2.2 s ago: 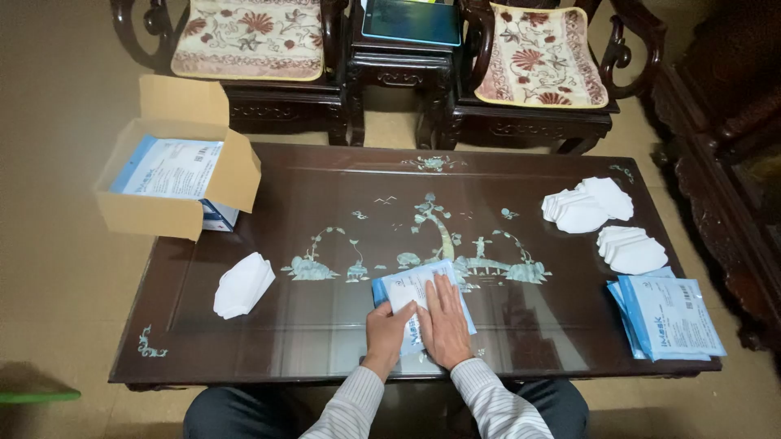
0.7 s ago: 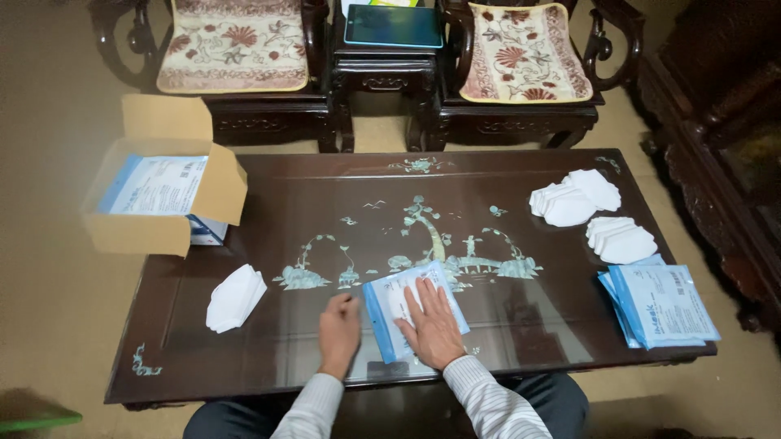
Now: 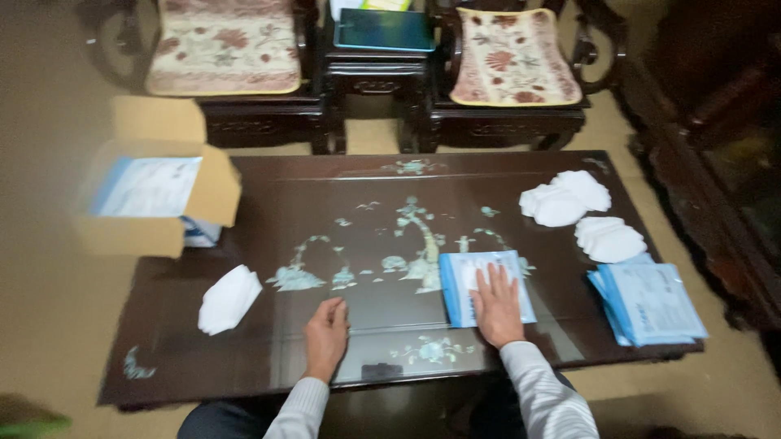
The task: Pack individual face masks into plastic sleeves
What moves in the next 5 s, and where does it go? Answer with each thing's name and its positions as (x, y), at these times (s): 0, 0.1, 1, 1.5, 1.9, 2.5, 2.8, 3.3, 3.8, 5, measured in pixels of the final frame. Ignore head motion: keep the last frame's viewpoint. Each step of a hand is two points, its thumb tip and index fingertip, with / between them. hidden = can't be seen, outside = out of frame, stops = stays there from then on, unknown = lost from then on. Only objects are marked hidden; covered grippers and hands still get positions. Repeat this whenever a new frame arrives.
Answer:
blue and white plastic sleeve: (486, 289) (486, 289) (484, 289) (484, 289) (484, 289) (484, 289) (484, 289) (484, 289) (484, 289) (464, 288)
white folded face mask: (228, 300) (228, 300) (228, 297) (231, 297) (230, 296) (339, 301) (378, 294) (377, 288) (379, 311) (390, 313)
left hand: (343, 307)/(345, 301) (336, 304)/(335, 299) (225, 314)/(199, 301) (228, 314)/(204, 294) (228, 314)/(196, 294) (322, 304)/(315, 315) (375, 301)/(378, 301) (378, 306)/(378, 305) (334, 288)/(373, 294) (386, 307)/(387, 306)
right hand: (471, 295)/(477, 271) (473, 293)/(478, 271) (472, 292)/(477, 270) (473, 292)/(478, 270) (473, 293)/(478, 270) (430, 285)/(424, 276) (386, 302)/(384, 305) (386, 305)/(386, 307) (391, 304)/(394, 299) (448, 298)/(452, 298)

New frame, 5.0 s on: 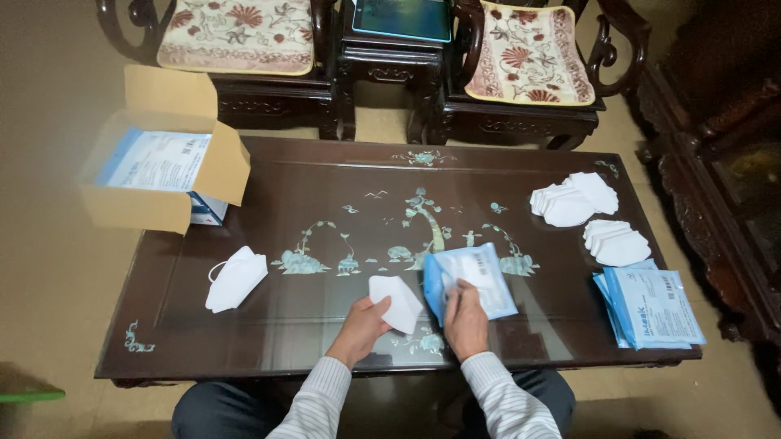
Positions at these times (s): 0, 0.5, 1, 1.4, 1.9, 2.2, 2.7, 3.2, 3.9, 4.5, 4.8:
blue and white plastic sleeve: (470, 283) (413, 296) (410, 297) (413, 295) (412, 295) (411, 296) (412, 296) (435, 291) (494, 283) stops
white folded face mask: (395, 302) (379, 297) hidden hidden hidden hidden hidden hidden hidden hidden hidden
left hand: (392, 296)/(392, 296) (382, 298)/(385, 303) (403, 289)/(398, 291) (410, 294)/(403, 294) (397, 295)/(399, 289) (398, 295)/(390, 307) (395, 296)/(383, 307) (354, 291)/(349, 281) (348, 288)/(346, 280) (214, 293)/(200, 286) (242, 297)/(217, 279)
right hand: (453, 293)/(457, 293) (389, 310)/(395, 312) (411, 297)/(422, 269) (410, 298)/(418, 271) (409, 301)/(416, 270) (406, 303)/(413, 272) (404, 303)/(412, 273) (420, 296)/(435, 269) (485, 286)/(497, 265) stops

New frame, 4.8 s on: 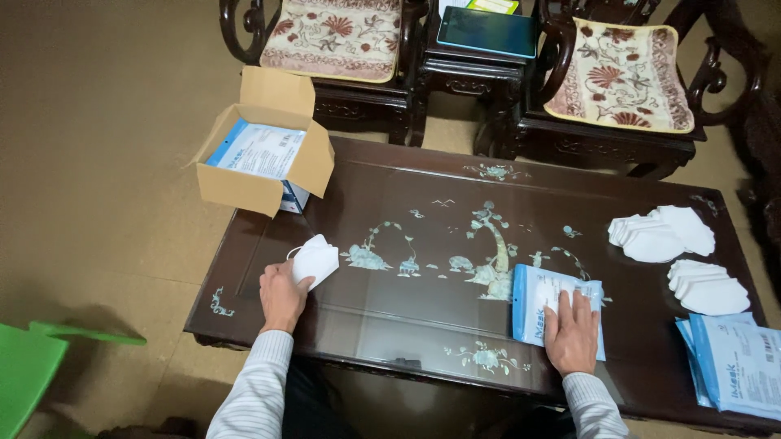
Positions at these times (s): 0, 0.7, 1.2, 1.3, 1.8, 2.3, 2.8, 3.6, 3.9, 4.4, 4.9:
blue and white plastic sleeve: (558, 311) (558, 311) (558, 311) (558, 311) (558, 311) (558, 311) (558, 311) (559, 312) (554, 311) (497, 309) (478, 312)
white folded face mask: (315, 262) (331, 266) (465, 310) (469, 311) (447, 290) (448, 297) (448, 303) (446, 307) (448, 310) (456, 316) (441, 312)
left hand: (311, 282)/(292, 262) (321, 274)/(320, 274) (448, 310)/(452, 309) (451, 310)/(451, 314) (439, 302)/(444, 304) (440, 309)/(445, 308) (428, 286)/(446, 291) (444, 304)/(444, 301) (444, 306)/(448, 302) (457, 315)/(461, 317) (449, 303)/(446, 314)
right hand: (549, 311)/(564, 292) (548, 313)/(564, 293) (525, 301)/(531, 282) (488, 308)/(489, 287) (455, 308)/(452, 310) (459, 312)/(452, 311) (463, 302)/(466, 298) (514, 313)/(536, 306) (523, 316)/(526, 315) (474, 326)/(477, 325) (451, 324)/(455, 324)

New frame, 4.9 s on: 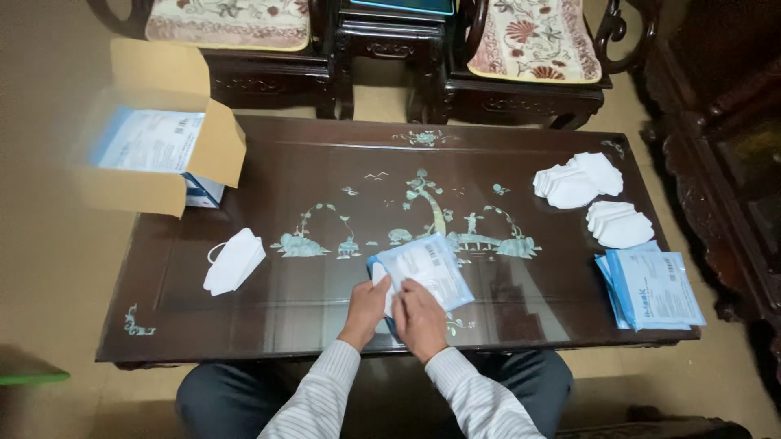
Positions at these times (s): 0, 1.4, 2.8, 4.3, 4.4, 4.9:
blue and white plastic sleeve: (421, 280) (422, 277) (497, 268) stops
white folded face mask: (233, 262) (233, 262) (239, 257) (388, 268) (390, 267) (394, 262)
left hand: (392, 276)/(391, 287) (415, 268)/(411, 272) (242, 277)/(217, 275) (383, 272)/(374, 271) (383, 272)/(379, 276) (388, 274)/(389, 277)
right hand: (395, 297)/(399, 296) (420, 279)/(429, 254) (489, 271)/(504, 249) (397, 274)/(398, 276) stops

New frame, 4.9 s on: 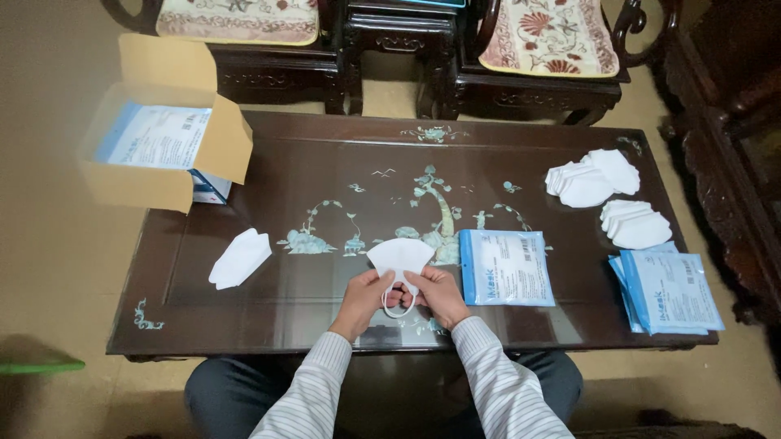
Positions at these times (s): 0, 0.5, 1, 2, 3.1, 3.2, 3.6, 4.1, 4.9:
blue and white plastic sleeve: (505, 267) (505, 267) (505, 267) (445, 277) (427, 281) (427, 280) (426, 279) (426, 279) (469, 272)
white folded face mask: (400, 260) (397, 291) (391, 279) (408, 291) hidden hidden hidden hidden hidden
left hand: (394, 272)/(395, 275) (383, 274)/(390, 270) (392, 271)/(390, 269) (408, 287)/(409, 289) (424, 272)/(417, 276) (423, 274)/(414, 277) (413, 275)/(410, 285) (410, 274)/(410, 288) (369, 276)/(365, 273)
right hand: (401, 274)/(401, 277) (410, 281)/(411, 272) (444, 265)/(452, 255) (428, 287)/(431, 289) (424, 281)/(434, 255) (424, 281)/(433, 256) (422, 282)/(431, 256) (418, 284)/(427, 258) (461, 270)/(470, 247)

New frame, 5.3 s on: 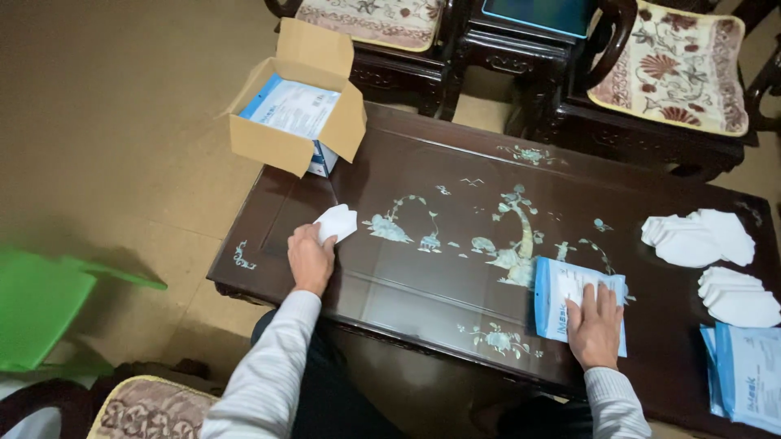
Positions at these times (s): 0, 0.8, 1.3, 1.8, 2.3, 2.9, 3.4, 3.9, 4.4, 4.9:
blue and white plastic sleeve: (580, 306) (572, 293) (567, 283) (567, 283) (567, 283) (567, 283) (567, 283) (577, 288) (507, 265) (481, 259)
white folded face mask: (334, 226) (339, 221) (419, 252) (457, 258) (453, 259) (456, 262) (452, 261) (458, 265) (466, 273) hidden
left hand: (333, 240)/(320, 225) (337, 240)/(312, 221) (400, 249)/(392, 250) unknown

